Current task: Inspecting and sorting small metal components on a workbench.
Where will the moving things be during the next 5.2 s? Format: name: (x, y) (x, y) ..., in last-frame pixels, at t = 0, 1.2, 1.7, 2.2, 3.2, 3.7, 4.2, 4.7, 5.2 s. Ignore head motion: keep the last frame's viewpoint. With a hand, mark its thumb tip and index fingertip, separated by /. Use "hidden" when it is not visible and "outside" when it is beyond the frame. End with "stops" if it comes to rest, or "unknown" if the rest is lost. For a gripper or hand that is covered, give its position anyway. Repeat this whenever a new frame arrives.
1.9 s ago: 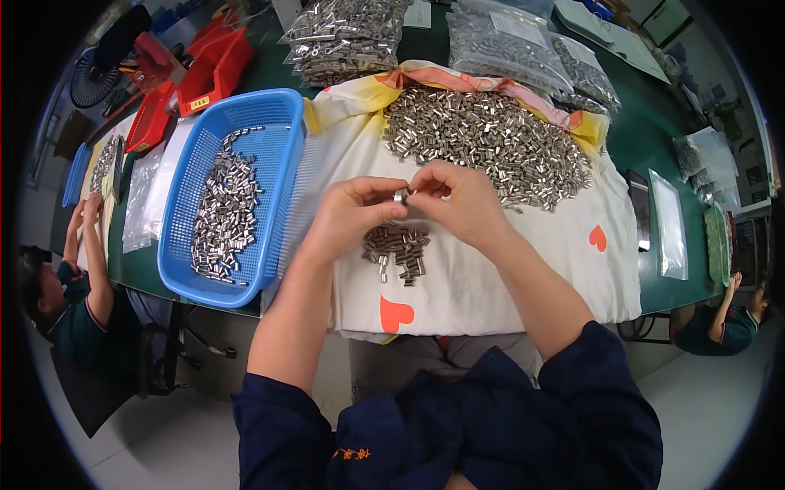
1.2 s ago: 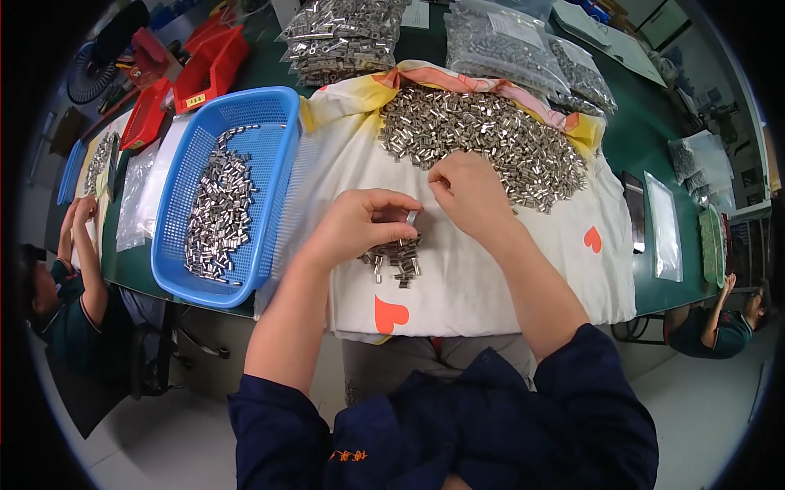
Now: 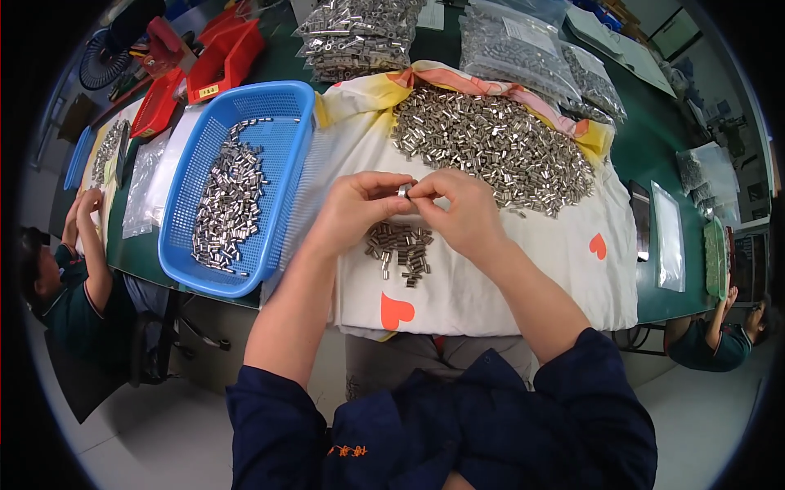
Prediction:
round metal ring gauge: (405, 191) (419, 215) (409, 192) (407, 189) (417, 213) (408, 202) (401, 190) (400, 191) (407, 202)
left hand: (404, 204)/(408, 179) (415, 227)/(422, 204) (406, 203)/(409, 180) (405, 203)/(411, 180) (418, 228)/(423, 206) (411, 214)/(416, 191) (396, 204)/(403, 177) (400, 204)/(404, 179) (407, 215)/(413, 188)
right hand: (422, 198)/(421, 194) (444, 179)/(445, 176) (425, 200)/(423, 194) (422, 197)/(425, 193) (462, 165)/(463, 161) (445, 180)/(449, 173) (417, 196)/(417, 191) (415, 200)/(417, 193) (426, 191)/(426, 180)

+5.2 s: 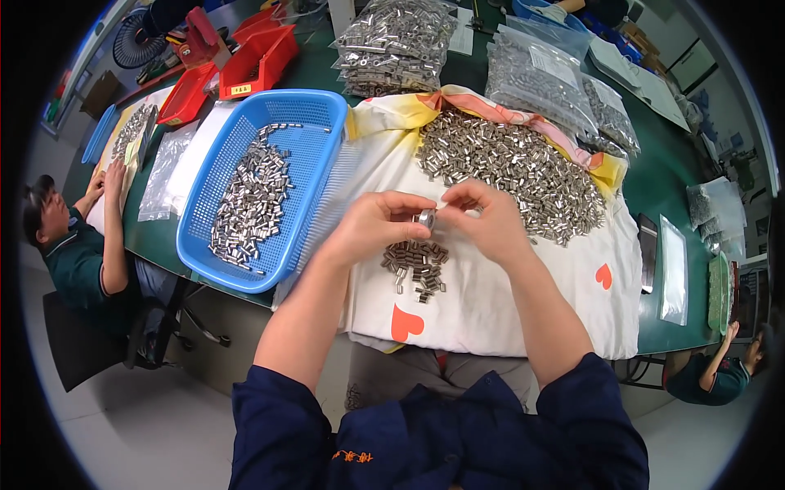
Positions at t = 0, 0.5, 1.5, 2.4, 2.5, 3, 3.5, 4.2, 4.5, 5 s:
round metal ring gauge: (426, 219) (434, 238) (424, 210) (414, 195) (417, 199) (422, 211) (451, 242) (493, 291) stops
handful of metal sleeves: (424, 265) (424, 265) (424, 265) (424, 265) (424, 265) (424, 265) (424, 265) (404, 260) (403, 271) (422, 267)
left hand: (425, 232)/(432, 206) (429, 255)/(441, 229) (423, 222)/(426, 199) (412, 206)/(416, 182) (414, 210)/(420, 186) (427, 229)/(431, 206) (491, 301)/(502, 285) (378, 332)/(381, 322) (388, 316)/(389, 304) (388, 350)/(391, 340)
right hand: (445, 211)/(446, 201) (452, 193)/(451, 184) (439, 216)/(440, 210) (437, 225)/(433, 224) (430, 238)/(425, 234) (483, 234)/(476, 225) (535, 273)/(531, 263) (398, 281)/(390, 241) (393, 279)/(385, 246) (431, 253)/(427, 233)

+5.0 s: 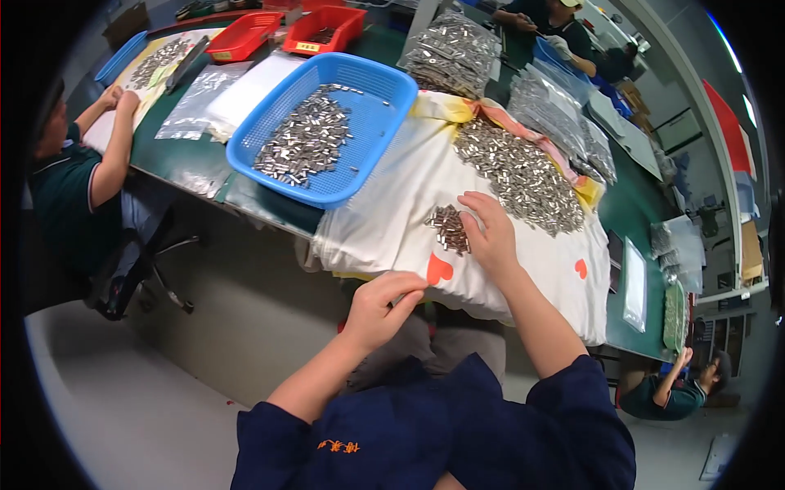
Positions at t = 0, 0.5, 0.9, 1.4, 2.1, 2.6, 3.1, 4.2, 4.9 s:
handful of metal sleeves: (453, 230) (446, 234) (447, 234) (461, 232) (465, 247) (470, 262) (463, 290) hidden hidden
left hand: (420, 294)/(424, 285) (423, 288)/(433, 293) (427, 288)/(437, 292) (431, 286)/(441, 291) (437, 281)/(454, 286) (459, 294)/(477, 301) (455, 286)/(477, 289) (357, 224)/(362, 257) (284, 136)/(302, 135)
right hand: (463, 220)/(462, 203) (437, 246)/(445, 218) (445, 242)/(450, 227) (457, 240)/(462, 222) (461, 254)/(467, 242) (467, 263)/(470, 252) (464, 279)/(466, 270) (475, 343)/(472, 337) (480, 327)/(476, 319)

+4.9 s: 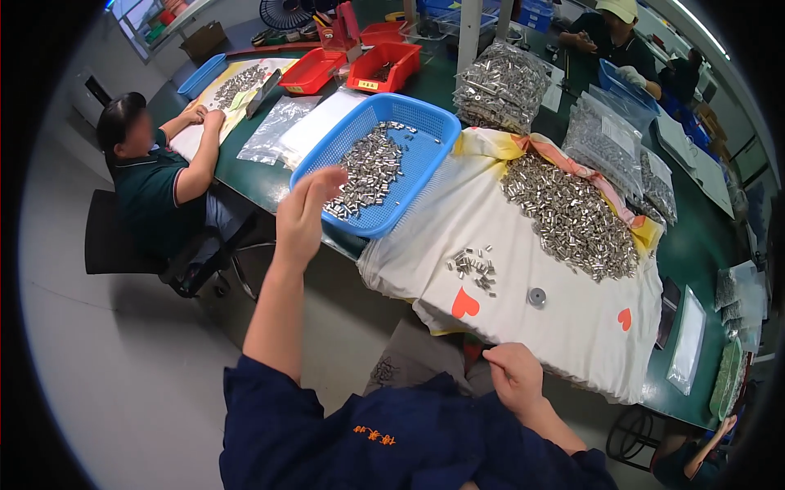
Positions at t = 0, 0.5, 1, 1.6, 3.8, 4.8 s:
handful of metal sleeves: (472, 267) (463, 254) (468, 264) (465, 314) hidden hidden
left hand: (318, 177)/(337, 174) (436, 330)/(447, 337) (457, 311)/(471, 314) (466, 306)/(489, 314) (371, 185)/(372, 213) (500, 281)/(521, 260)
right hand: (495, 361)/(490, 352) (475, 251)/(474, 238) (474, 278)/(481, 266) (471, 317)/(471, 305) (514, 358)/(513, 348) (616, 254)/(628, 242)

